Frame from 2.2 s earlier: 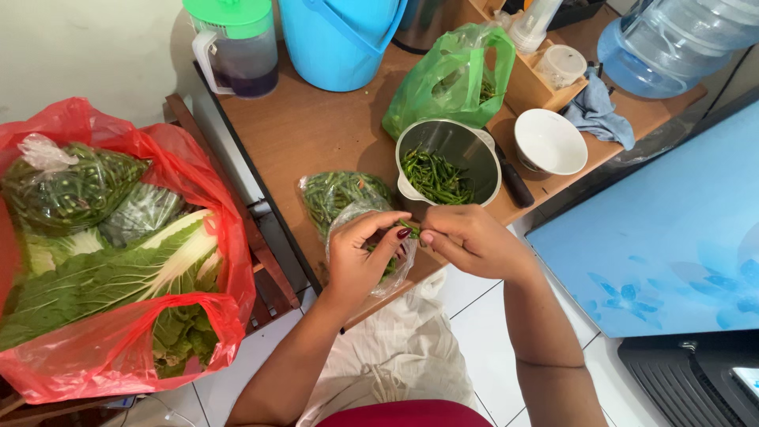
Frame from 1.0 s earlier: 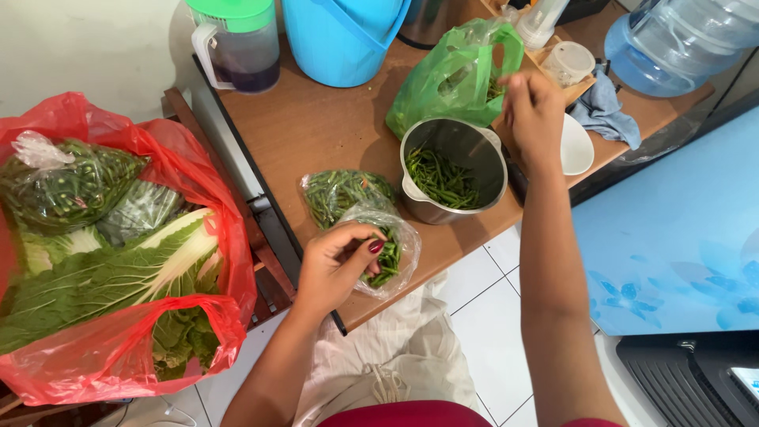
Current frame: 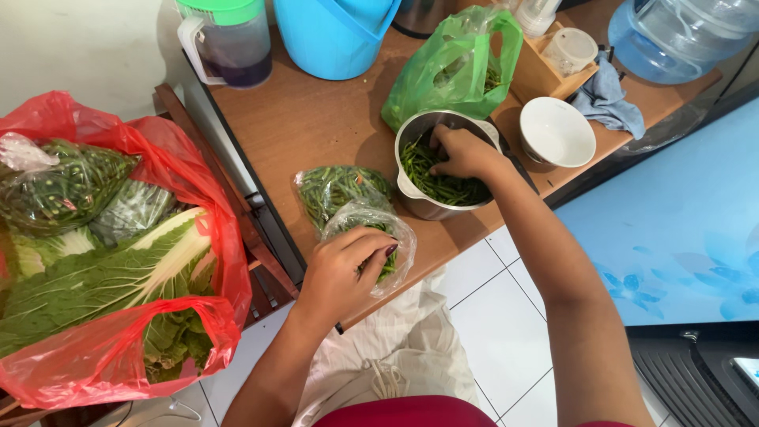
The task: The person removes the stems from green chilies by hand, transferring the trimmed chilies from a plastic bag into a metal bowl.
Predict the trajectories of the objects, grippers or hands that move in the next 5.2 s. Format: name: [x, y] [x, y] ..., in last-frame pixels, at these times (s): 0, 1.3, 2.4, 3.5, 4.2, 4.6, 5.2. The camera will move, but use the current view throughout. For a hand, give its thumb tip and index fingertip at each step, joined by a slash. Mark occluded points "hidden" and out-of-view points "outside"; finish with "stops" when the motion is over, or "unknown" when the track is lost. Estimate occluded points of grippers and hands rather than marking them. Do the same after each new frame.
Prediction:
small bunch of green chilies: hidden [428, 188] [395, 238] [398, 261] [395, 267] [396, 264] [373, 267]
left hand: [387, 251]/[390, 242] [423, 209]/[429, 180] [380, 237]/[388, 226] [395, 263]/[401, 253] [399, 274]/[392, 269] [400, 273]/[388, 262] [386, 266]/[385, 258]
right hand: [436, 174]/[437, 146] [438, 191]/[436, 181] [401, 239]/[402, 234] [398, 272]/[397, 271] [414, 262]/[412, 258] [412, 265]/[409, 264] [526, 90]/[527, 98]

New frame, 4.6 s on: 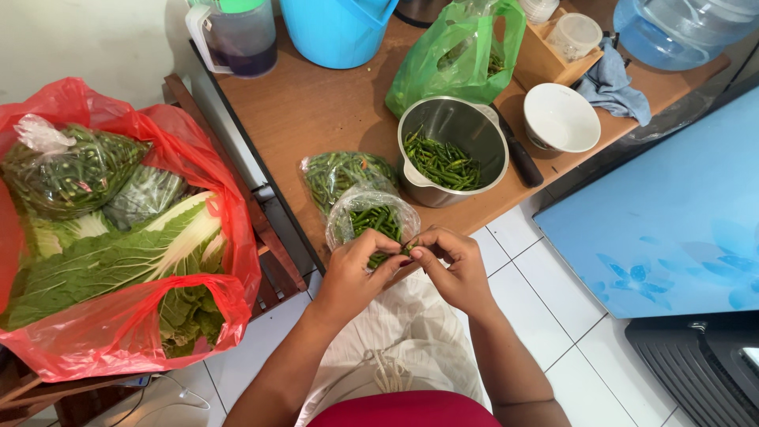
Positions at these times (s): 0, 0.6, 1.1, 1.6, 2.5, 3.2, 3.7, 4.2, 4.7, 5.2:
small bunch of green chilies: [401, 250] [378, 252] hidden hidden hidden hidden hidden hidden hidden hidden
small bunch of green chilies: hidden hidden hidden hidden [433, 218] [405, 245] [403, 246] [404, 265] [378, 237] hidden
left hand: [404, 259]/[392, 248] [391, 252]/[390, 244] [391, 245]/[394, 235] [392, 250]/[393, 241] [399, 235]/[400, 199] [412, 253]/[417, 243] [402, 247]/[408, 244] [398, 263]/[404, 263] [377, 236]/[384, 223] [387, 247]/[389, 225]
right hand: [416, 251]/[413, 251] [529, 80]/[530, 88] [482, 85]/[482, 91] [439, 169]/[438, 156] [448, 221]/[438, 191] [416, 259]/[419, 257] [410, 262]/[424, 262] [417, 279]/[422, 280] [530, 46]/[527, 31] [456, 127]/[454, 121]

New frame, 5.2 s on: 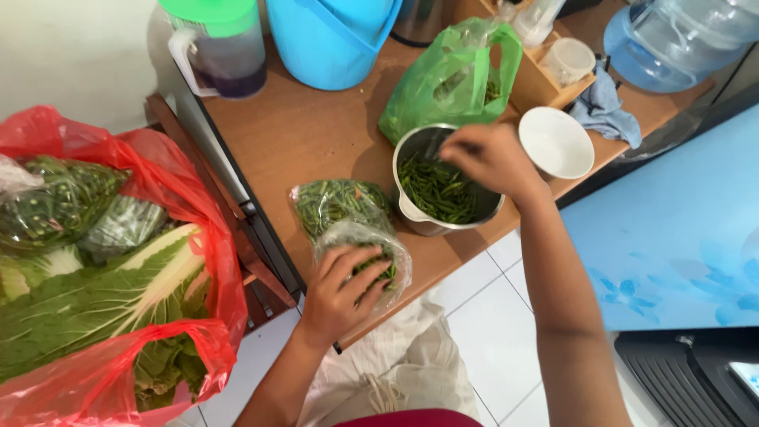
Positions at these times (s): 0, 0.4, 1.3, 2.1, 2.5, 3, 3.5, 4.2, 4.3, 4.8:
open clear plastic bag of chilies: [365, 263] [373, 233] [375, 245] stops
small bunch of green chilies: hidden hidden [433, 173] [417, 265] [406, 277] [410, 299] [416, 288] hidden hidden hidden
left hand: [383, 279]/[386, 257] [397, 258]/[392, 207] [373, 258]/[381, 241] [401, 272]/[402, 250] [407, 281]/[410, 267] [409, 303]/[415, 295] [406, 288]/[407, 280] [384, 261]/[392, 243] [384, 259]/[390, 243] [389, 278]/[388, 274]
right hand: [455, 150]/[453, 144] [432, 180]/[424, 157] [441, 170]/[435, 157] [427, 266]/[421, 241] [428, 276]/[422, 268] [425, 298]/[437, 311] [428, 290]/[428, 290] [487, 83]/[503, 50] [507, 73]/[521, 51] [464, 187]/[447, 177]

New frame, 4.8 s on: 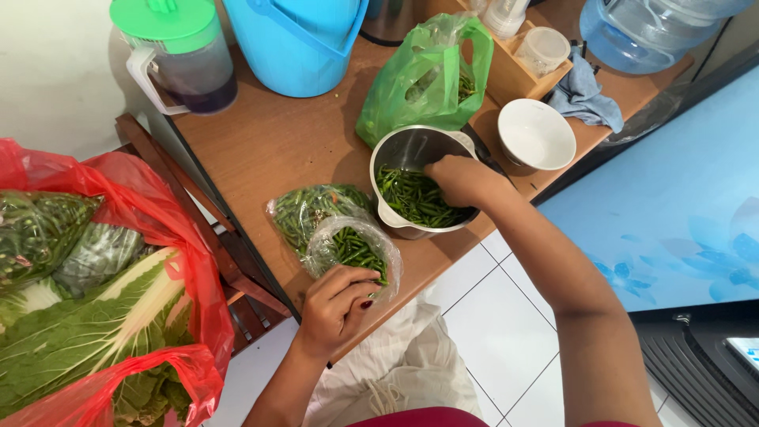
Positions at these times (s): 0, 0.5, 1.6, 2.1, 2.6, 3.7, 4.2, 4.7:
small bunch of green chilies: hidden [428, 162] [407, 223] [387, 252] [382, 263] [371, 263] [363, 256] [372, 265]
left hand: [374, 291]/[374, 286] [370, 291]/[372, 288] [404, 249]/[402, 215] [385, 269]/[391, 258] [370, 266]/[372, 256] [374, 263]/[373, 253] [365, 256]/[365, 246] [373, 267]/[370, 257]
right hand: [448, 186]/[430, 178] [441, 168]/[436, 159] [418, 226]/[405, 228] [397, 267]/[391, 261] [390, 278]/[385, 274] [394, 274]/[396, 283] [388, 275]/[389, 273] [383, 276]/[398, 276]

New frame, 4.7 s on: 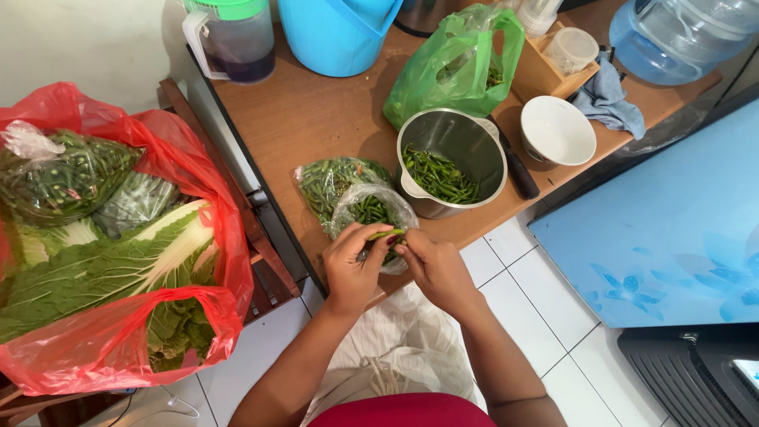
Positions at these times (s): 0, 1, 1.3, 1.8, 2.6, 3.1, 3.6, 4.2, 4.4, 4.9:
open clear plastic bag of chilies: [375, 221] [375, 221] [375, 221] [376, 227] [374, 234] [380, 227] [387, 233] [378, 216] [376, 212] [376, 210]
left hand: [389, 236]/[387, 225] [377, 238]/[380, 222] [354, 238]/[363, 224] [339, 236]/[351, 201] [347, 256]/[356, 204] [359, 252]/[371, 239] [376, 254]/[386, 232] [386, 251]/[385, 196] [377, 246]/[381, 198] [370, 219]/[375, 201]
right hand: [397, 248]/[411, 249] [494, 51]/[500, 33] [450, 180]/[447, 180] [406, 243]/[403, 226] [390, 248]/[381, 226] [388, 259]/[396, 197] [427, 185]/[427, 156] [438, 165]/[430, 152] [448, 156]/[444, 143] [451, 148]/[449, 138]

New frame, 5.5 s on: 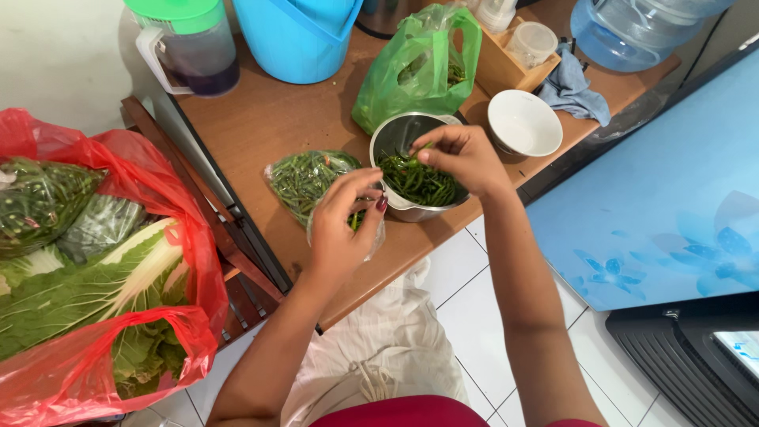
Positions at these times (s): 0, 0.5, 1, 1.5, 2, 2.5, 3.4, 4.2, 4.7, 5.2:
small bunch of green chilies: [417, 152] [393, 206] [445, 278] [437, 311] [431, 327] [437, 322] [482, 251] hidden hidden [387, 292]
left hand: [379, 203]/[378, 175] [379, 213]/[381, 201] [430, 287]/[432, 279] [428, 323]/[425, 323] [429, 335]/[422, 338] [436, 338]/[438, 329] [483, 265]/[487, 257] [381, 325]/[381, 314] [377, 329]/[372, 320] [400, 304]/[398, 292]
right hand: [422, 157]/[417, 147] [393, 208]/[384, 195] [472, 260]/[470, 254] [456, 309]/[452, 306] [441, 333]/[437, 332] [501, 314]/[498, 310] [518, 288]/[512, 283] [441, 306]/[439, 307] [410, 318]/[409, 321] [420, 333]/[417, 332]

